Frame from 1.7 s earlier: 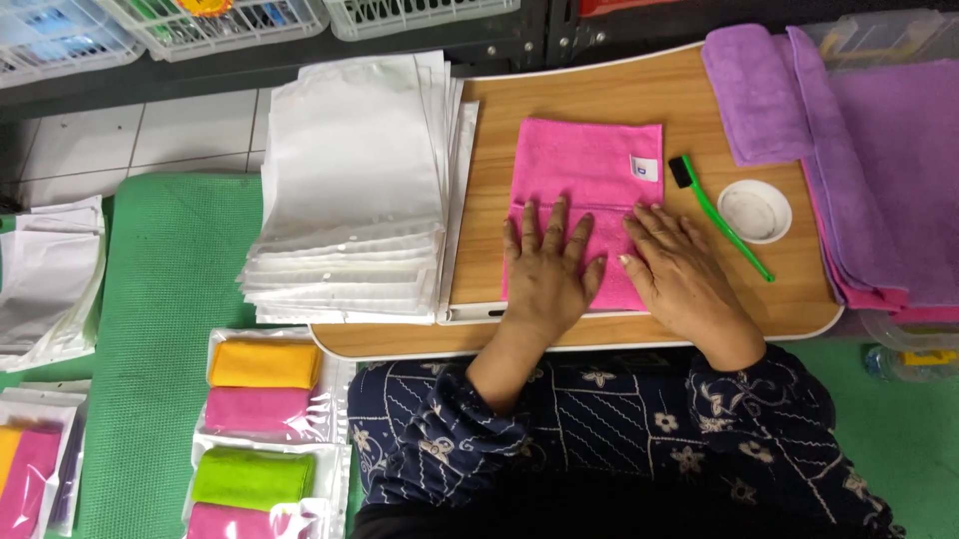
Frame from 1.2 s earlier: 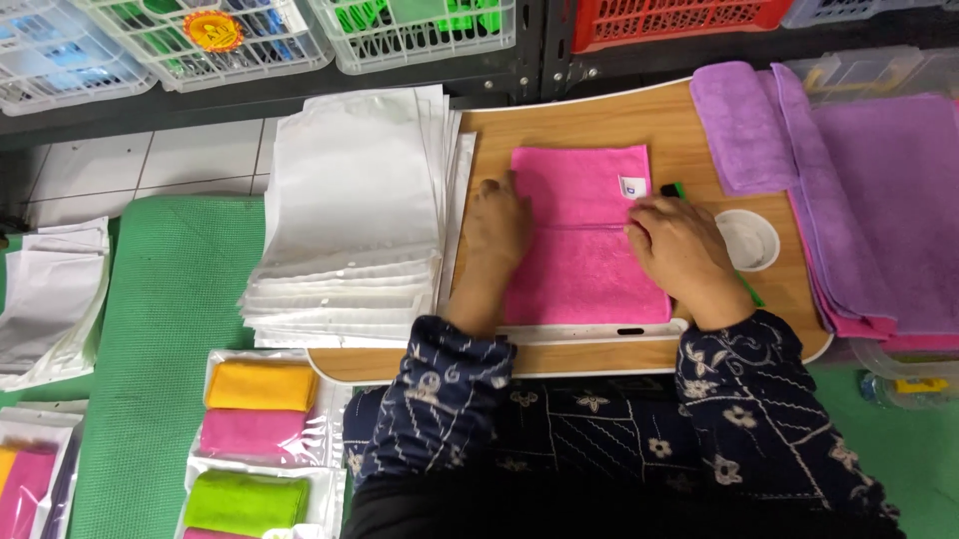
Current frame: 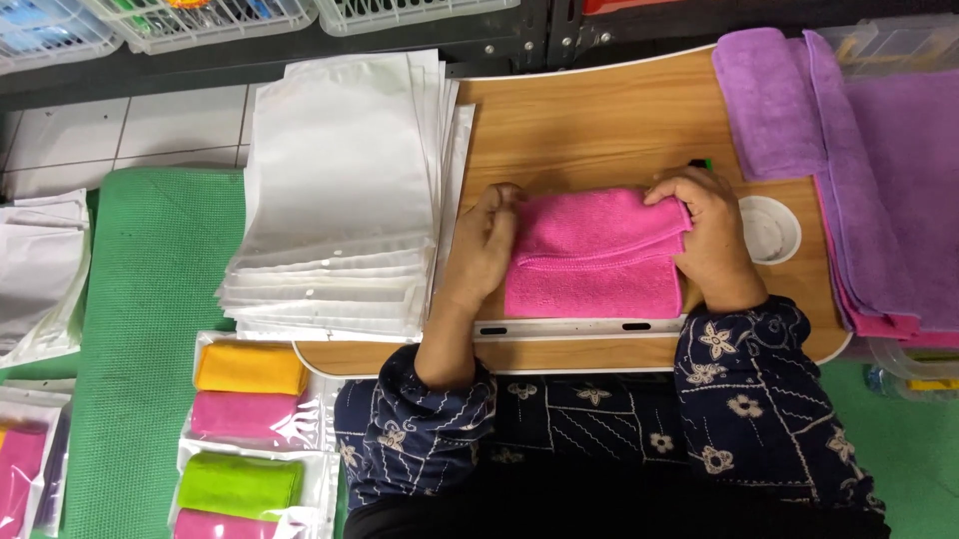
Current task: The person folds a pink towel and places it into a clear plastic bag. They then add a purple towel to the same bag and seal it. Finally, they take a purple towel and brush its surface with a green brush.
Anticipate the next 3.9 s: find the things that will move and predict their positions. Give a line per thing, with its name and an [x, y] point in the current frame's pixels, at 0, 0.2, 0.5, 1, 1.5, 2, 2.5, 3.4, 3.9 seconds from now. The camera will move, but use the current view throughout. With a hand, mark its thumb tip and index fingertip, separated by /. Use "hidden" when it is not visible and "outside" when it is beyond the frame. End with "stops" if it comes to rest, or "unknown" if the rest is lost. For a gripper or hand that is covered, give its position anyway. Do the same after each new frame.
pink towel: [595, 255] [594, 254] [592, 254] [591, 254] [592, 248] [594, 241] stops
left hand: [507, 200]/[528, 196] [524, 224]/[520, 204] [523, 229]/[521, 206] [520, 219]/[514, 207] [516, 228]/[520, 200] [522, 229]/[526, 206] [520, 225]/[520, 202] [516, 217]/[518, 201] [516, 223]/[493, 178]
right hand: [631, 218]/[650, 202] [630, 221]/[641, 216] [688, 189]/[652, 179] [660, 204]/[657, 182] [661, 196]/[663, 174] [660, 200]/[665, 169] [662, 192]/[655, 182] [659, 193]/[651, 188] [634, 217]/[639, 208]

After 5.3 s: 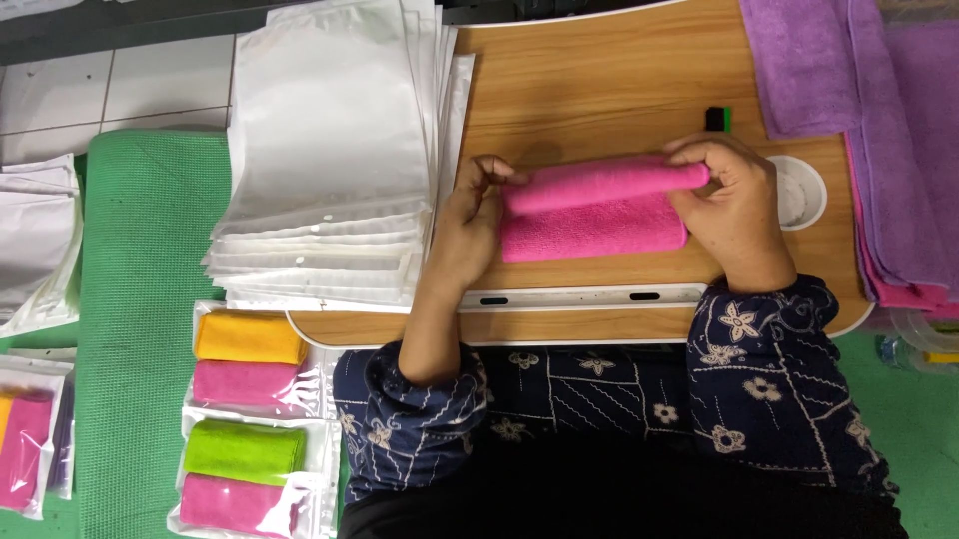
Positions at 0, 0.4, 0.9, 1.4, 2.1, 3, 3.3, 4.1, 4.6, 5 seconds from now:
pink towel: [596, 208] [597, 218] [596, 222] [592, 225] [615, 233] [653, 185] [610, 175] [598, 153] [588, 133] [592, 133]
left hand: [490, 196]/[509, 174] [531, 228]/[519, 218] [525, 246]/[518, 231] [533, 258]/[504, 187] [558, 271]/[538, 221] [604, 255]/[620, 215] [553, 129]/[542, 116] [559, 177]/[534, 163] [528, 172]/[508, 139] [529, 168]/[538, 156]
right hand: [677, 176]/[668, 164] [684, 235]/[663, 204] [658, 222]/[672, 220] [657, 234]/[687, 160] [687, 225]/[733, 125] [663, 172]/[689, 153] [651, 217]/[709, 157] [655, 71]/[655, 59] [628, 146]/[628, 111] [632, 149]/[640, 128]

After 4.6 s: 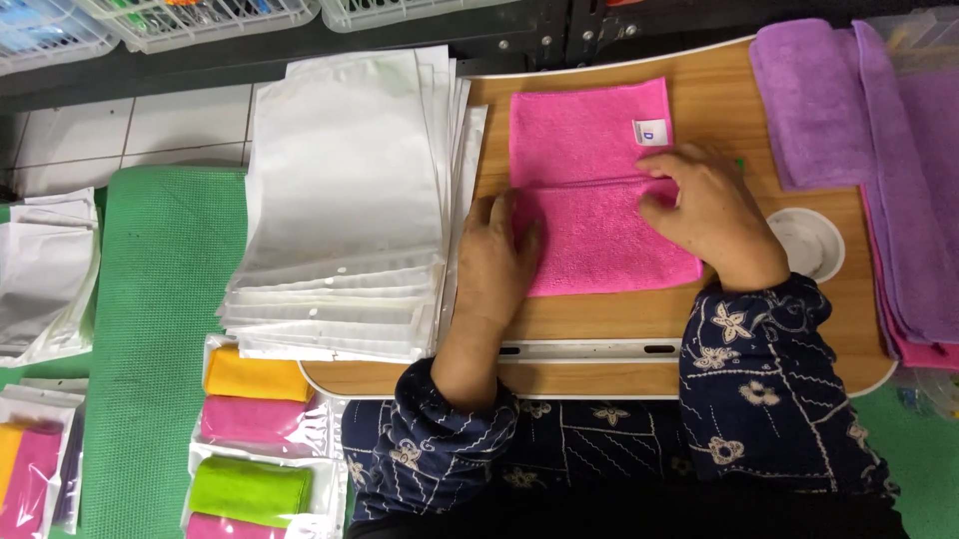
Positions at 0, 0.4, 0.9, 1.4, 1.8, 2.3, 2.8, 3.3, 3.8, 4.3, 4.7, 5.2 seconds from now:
pink towel: [596, 189] [601, 188] [598, 182] [598, 183] [598, 185] [597, 188] [597, 189] [603, 224] stops
left hand: [536, 225]/[516, 192] [538, 221]/[546, 210] [540, 221]/[532, 173] [539, 226]/[524, 180] [598, 240]/[601, 190] [612, 272]/[599, 212] [610, 263]/[582, 188] [503, 193]/[521, 174] [511, 223]/[533, 190] [521, 225]/[538, 191] [527, 221]/[541, 184] [519, 231]/[520, 180]
right hand: [637, 203]/[636, 168] [641, 205]/[649, 183] [646, 165]/[661, 111] [641, 171]/[667, 109] [630, 172]/[614, 136] [638, 138]/[659, 104] [643, 152]/[641, 137] [653, 194]/[642, 196] [678, 185]/[653, 192] [653, 185]/[632, 174] [612, 212]/[606, 200] [650, 211]/[644, 159]

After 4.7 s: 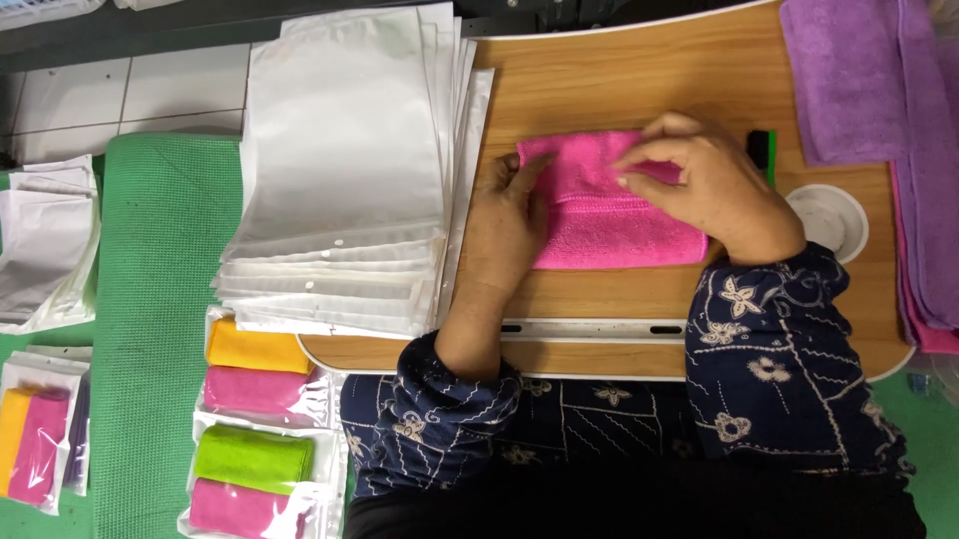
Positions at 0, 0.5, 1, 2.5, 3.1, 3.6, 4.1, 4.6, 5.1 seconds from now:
pink towel: [610, 202] [611, 198] [611, 197] [618, 232] [710, 187] [872, 101] [793, 54] [779, 61] [777, 69]
left hand: [533, 193]/[548, 153] [525, 203]/[527, 148] [523, 199]/[516, 169] [546, 258]/[533, 194] [656, 279]/[649, 217] [801, 298]/[800, 226] [796, 191]/[770, 134] [793, 207]/[797, 128] [566, 234]/[589, 158]
right hand: [623, 184]/[618, 171] [665, 183]/[660, 127] [667, 176]/[675, 150] [674, 241]/[712, 202] [679, 221]/[701, 181] [882, 106]/[923, 80] [832, 47]/[861, 26] [808, 57]/[823, 33] [799, 74]/[832, 35]

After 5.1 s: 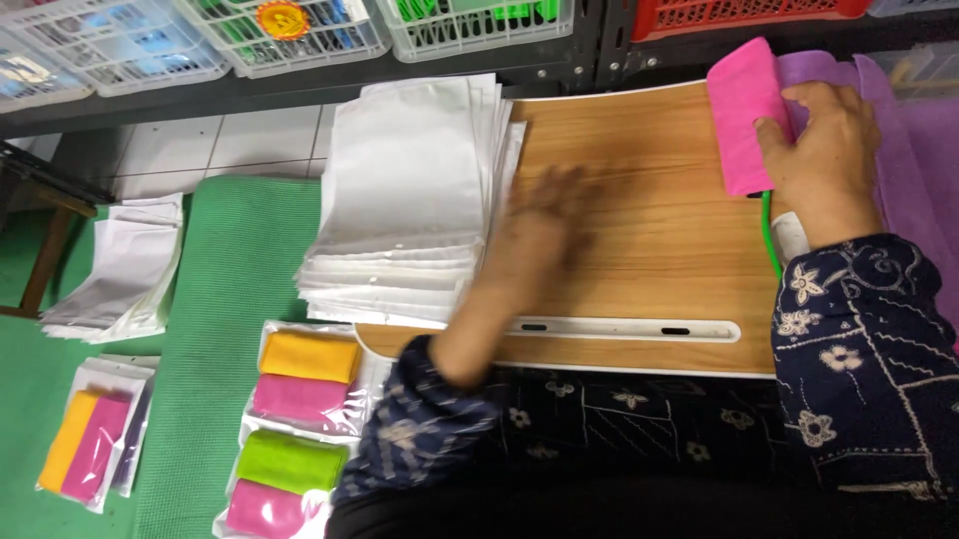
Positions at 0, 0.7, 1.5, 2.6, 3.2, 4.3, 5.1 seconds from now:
pink towel: [748, 117] [745, 117] [744, 127] [744, 127] [744, 127] [737, 126] [626, 176]
green brush: [767, 228] [767, 228] [854, 248] [772, 175] stops
clear plastic bag with white backing: [402, 168] [402, 168] [402, 168] [402, 163] [432, 155] [531, 160] [506, 178]
left hand: [581, 237]/[599, 176] [604, 260]/[625, 207] [746, 211]/[752, 170] [410, 253]/[410, 226] [453, 208]/[466, 194] [608, 222]/[605, 216] [630, 187]/[612, 173]
right hand: [765, 120]/[788, 92] [762, 142]/[780, 121] [877, 305]/[874, 284] [569, 527]/[609, 538] [652, 204]/[642, 185] [730, 188]/[742, 152] [648, 242]/[645, 206]

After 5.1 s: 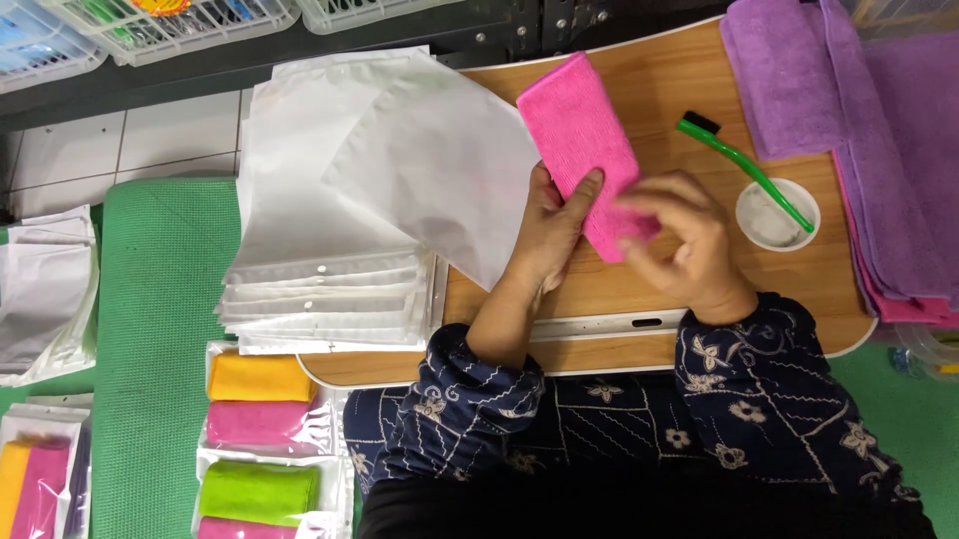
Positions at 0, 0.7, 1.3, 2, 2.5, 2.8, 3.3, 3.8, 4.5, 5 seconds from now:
pink towel: [587, 154] [670, 190] [702, 173] [648, 228] [630, 243] [630, 247] [631, 261] [624, 267] [601, 260] [539, 202]
clear plastic bag with white backing: [442, 172] [442, 172] [471, 164] [493, 143] [498, 125] [504, 128] [540, 135] [550, 153] [549, 166] [563, 177]
left hand: [594, 171]/[572, 153] [654, 226]/[637, 172] [546, 219]/[557, 201] [567, 228]/[566, 200] [546, 221]/[556, 180] [558, 225]/[561, 169] [575, 243]/[608, 196] [581, 267]/[626, 218] [603, 278]/[629, 225] [603, 281]/[641, 232]
right hand: [619, 239]/[613, 198] [698, 154]/[689, 139] [737, 140]/[725, 136] [650, 191]/[655, 153] [630, 208]/[641, 176] [625, 209]/[633, 176] [623, 230]/[607, 194] [640, 277]/[627, 229] [659, 344]/[619, 286] [600, 285]/[584, 253]

